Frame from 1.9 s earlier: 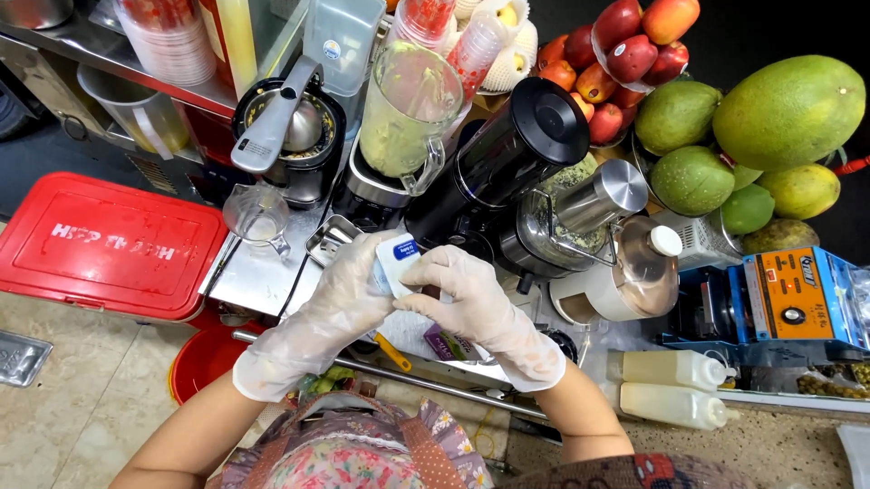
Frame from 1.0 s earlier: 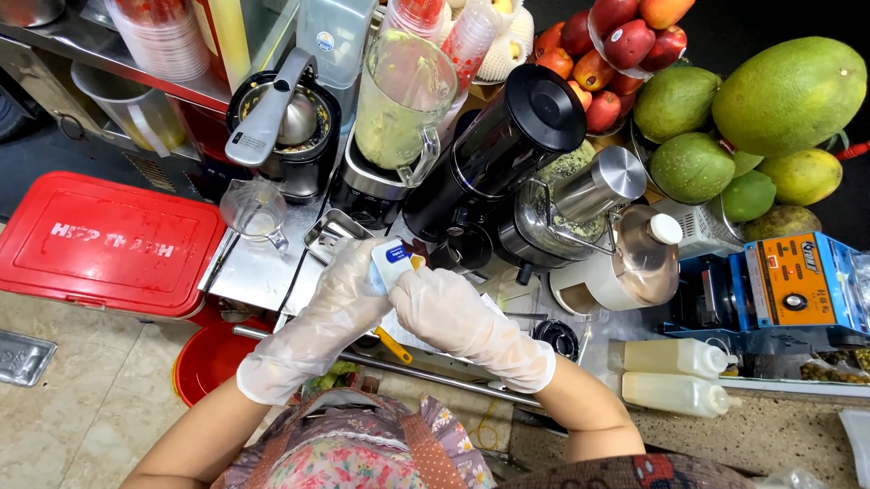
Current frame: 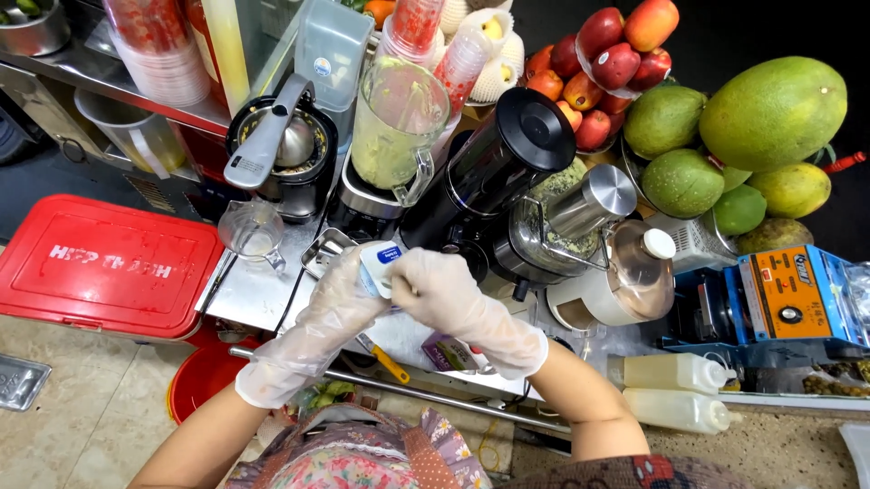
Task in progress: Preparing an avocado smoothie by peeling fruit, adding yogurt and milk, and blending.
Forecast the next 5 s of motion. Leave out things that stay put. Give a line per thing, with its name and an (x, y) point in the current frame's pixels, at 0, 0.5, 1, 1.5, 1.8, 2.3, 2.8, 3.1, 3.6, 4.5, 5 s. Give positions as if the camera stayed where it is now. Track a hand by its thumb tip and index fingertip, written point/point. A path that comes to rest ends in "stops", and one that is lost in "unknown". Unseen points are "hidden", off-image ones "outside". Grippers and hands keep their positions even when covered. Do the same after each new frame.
small white and blue yogurt cup: (379, 268) (375, 96) (407, 104) (418, 122) hidden hidden hidden (387, 68) (371, 63) (347, 55) (354, 54)
foil yogurt lid: (385, 262) (430, 53) (428, 49) (442, 38) (440, 36) (437, 36) (436, 42) (433, 38) (396, 37) (361, 9) (369, 9)
left hand: (399, 288)/(393, 249) (385, 114)/(390, 75) (407, 115)/(392, 97) (434, 112)/(420, 112) (426, 123)/(422, 115) (409, 136)/(409, 125) (408, 114)/(399, 105) (390, 30)/(398, 54) outside/(397, 31) (316, 0)/(355, 18) outside/(362, 13)
right hand: (396, 279)/(395, 275) (457, 53)/(452, 56) (452, 49)/(449, 53) (468, 39)/(465, 45) (467, 39)/(462, 43) (462, 39)/(460, 46) (460, 41)/(458, 49) (460, 37)/(456, 45) (422, 33)/(416, 36) (391, 163)/(393, 158) (409, 144)/(405, 143)

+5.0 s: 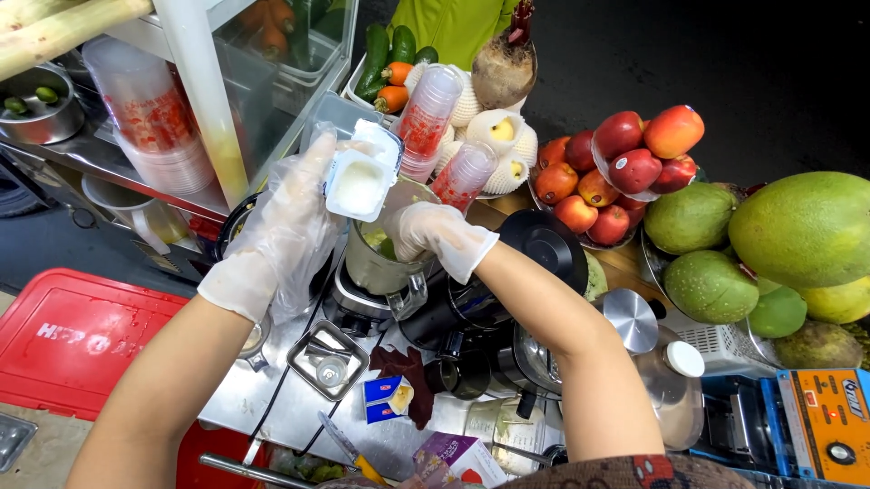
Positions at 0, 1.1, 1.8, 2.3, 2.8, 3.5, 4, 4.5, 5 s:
small white and blue yogurt cup: (357, 186) (381, 186) (396, 208) (396, 201) (378, 190) (383, 193) (368, 180) (389, 193) (391, 198)
foil yogurt lid: (377, 143) (396, 149) (417, 170) (423, 168) (395, 153) (407, 157) (396, 136) (408, 168) (417, 166)
metal spoon: hidden (412, 205) (416, 211) (422, 217) (409, 245) (412, 207) (396, 203) (418, 206) (404, 223)
left hand: (326, 134)/(369, 145) (361, 136)/(382, 149) (404, 166)/(408, 180) (414, 162)/(418, 186) (376, 143)/(393, 160) (352, 128)/(389, 155) (322, 127)/(372, 144) (372, 135)/(391, 163) (381, 158)/(395, 171)
right hand: (419, 252)/(416, 248) (436, 246)/(429, 207) (439, 263)/(425, 219) (448, 273)/(437, 232) (453, 304)/(433, 265) (435, 259)/(424, 223) (428, 245)/(417, 207) (447, 250)/(430, 208) (434, 260)/(420, 230)

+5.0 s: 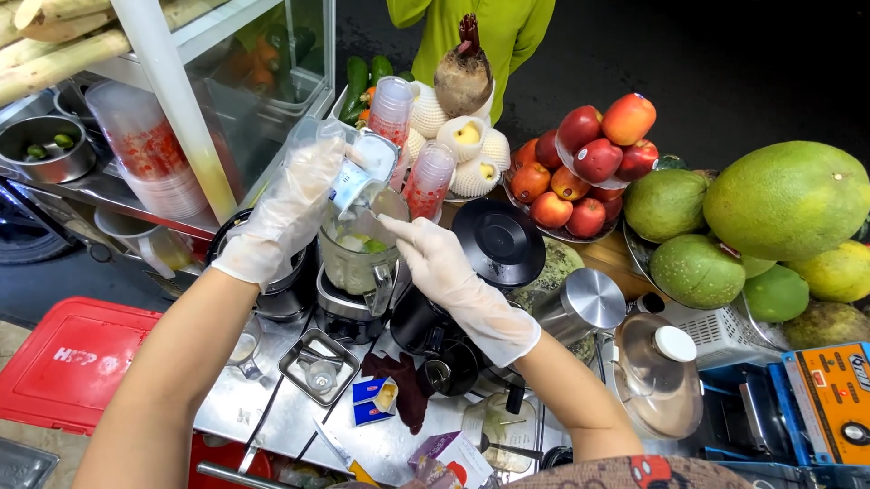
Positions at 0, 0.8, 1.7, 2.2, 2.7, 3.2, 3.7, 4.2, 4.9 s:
small white and blue yogurt cup: (352, 186) (338, 182) (346, 181) (340, 187) (346, 204) (358, 194) (315, 176) (170, 382) outside
foil yogurt lid: (374, 155) (357, 150) (367, 141) (354, 142) (369, 165) (381, 159) (330, 134) (187, 327) outside
metal spoon: (370, 211) (374, 214) (370, 201) (363, 208) (370, 203) (377, 225) (379, 238) hidden hidden
left hand: (338, 149)/(355, 161) (329, 140)/(350, 160) (315, 130)/(348, 155) (290, 143)/(335, 158) (315, 140)/(354, 170) (336, 142)/(368, 168) (260, 111)/(319, 145) (107, 341)/(175, 348) outside
right hand: (402, 244)/(385, 216) (422, 247)/(401, 226) (405, 251)/(382, 208) (386, 233)/(366, 218) (404, 242)/(387, 210) (404, 262)/(393, 240) (403, 257)/(398, 238) (359, 324)/(350, 291) outside

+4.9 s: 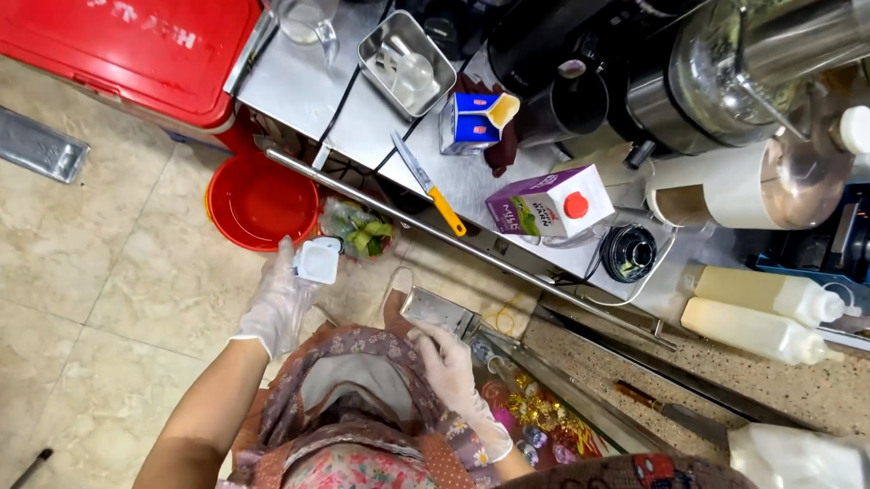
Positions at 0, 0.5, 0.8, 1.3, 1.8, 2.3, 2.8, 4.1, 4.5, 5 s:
small white and blue yogurt cup: (317, 262) (349, 244) (372, 235) hidden hidden hidden hidden hidden hidden hidden
purple and white milk carton: (546, 206) (546, 206) (546, 206) (546, 206) (546, 206) (546, 206) (546, 206) (551, 214) (506, 161) (255, 1)
red milk carton cap: (576, 205) (576, 205) (576, 205) (576, 205) (576, 205) (576, 205) (576, 205) (576, 229) (560, 185) hidden
small clear measuring cup: (413, 79) (413, 79) (413, 79) (413, 79) (413, 79) (413, 79) (413, 79) (413, 79) (413, 79) (377, 75)
red waste basket lined with a plastic bag: (359, 228) (359, 228) (359, 228) (364, 192) (363, 210) (339, 223) stops
left hand: (284, 238)/(310, 242) (333, 223)/(337, 244) (365, 241)/(362, 238) (355, 240)/(363, 210) (361, 229)/(362, 226) (349, 275)/(354, 277) (419, 202)/(379, 144) (537, 244)/(563, 202) (523, 202)/(503, 126) (276, 67)/outside
right hand: (422, 339)/(415, 320) (407, 306)/(402, 292) (371, 291)/(365, 274) (374, 248)/(381, 222) (363, 226)/(362, 220) (366, 310)/(358, 292) (451, 159)/(474, 144) (540, 228)/(560, 235) (566, 195)/(554, 188) (394, 89)/(377, 74)

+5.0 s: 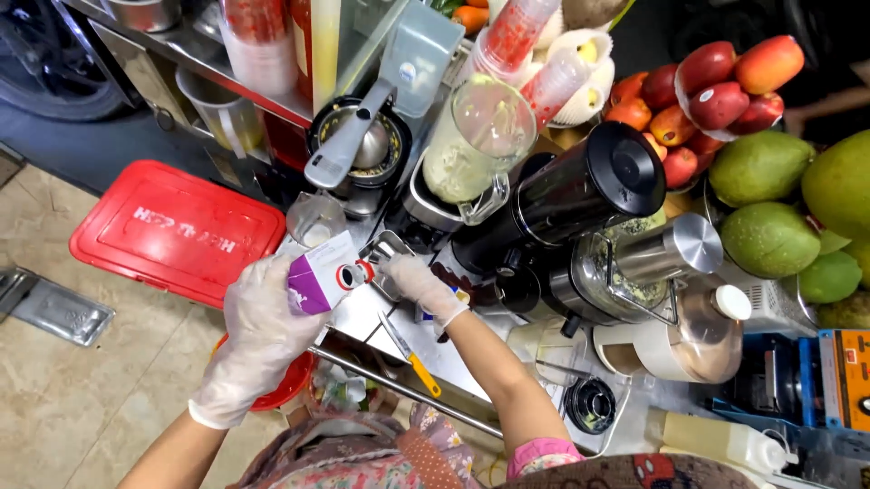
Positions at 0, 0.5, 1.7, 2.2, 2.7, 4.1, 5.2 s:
purple and white milk carton: (324, 276) (284, 225) (316, 165) (326, 174) (326, 200) (463, 368) (499, 366)
red milk carton cap: hidden hidden hidden hidden hidden (482, 383) (521, 373)
small clear measuring cup: (382, 270) (402, 261) (394, 259) (402, 261) (403, 258) (392, 277) (392, 277)
dark juicer jug: (518, 291) (518, 291) (518, 291) (518, 291) (518, 291) (518, 291) (501, 297)
left hand: (327, 301)/(302, 257) (325, 266)/(329, 216) (349, 223)/(376, 217) (359, 225)/(382, 219) (367, 240)/(376, 199) (469, 396)/(466, 337) (437, 333)/(436, 317)
right hand: (394, 278)/(382, 268) (424, 256)/(428, 257) (412, 270)/(408, 274) (419, 274)/(416, 278) (422, 277)/(417, 281) (470, 392)/(477, 368) (488, 324)/(523, 267)

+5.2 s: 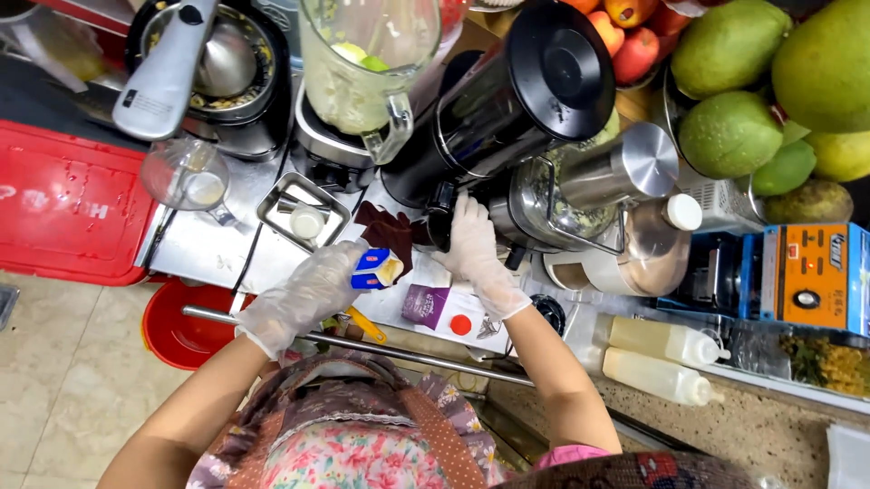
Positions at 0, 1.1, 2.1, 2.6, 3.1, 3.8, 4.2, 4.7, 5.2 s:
small clear measuring cup: (307, 221) (302, 210) (330, 225) (338, 231) (344, 230) (254, 110) outside outside outside
dark juicer jug: (443, 228) (407, 241) (359, 234) (359, 237) (364, 240) (433, 255) (437, 232) (434, 215) (436, 203)
left hand: (369, 283)/(367, 263) (311, 225)/(302, 231) (331, 241)/(340, 224) (334, 241)/(347, 226) (337, 246)/(343, 238) (221, 131)/(236, 151) outside outside (355, 8)/outside
right hand: (432, 257)/(467, 188) (402, 274)/(420, 184) (386, 263)/(382, 211) (387, 267)/(385, 223) (389, 270)/(390, 222) (428, 283)/(446, 209) (427, 254)/(458, 193) (423, 247)/(459, 175) (422, 236)/(457, 173)

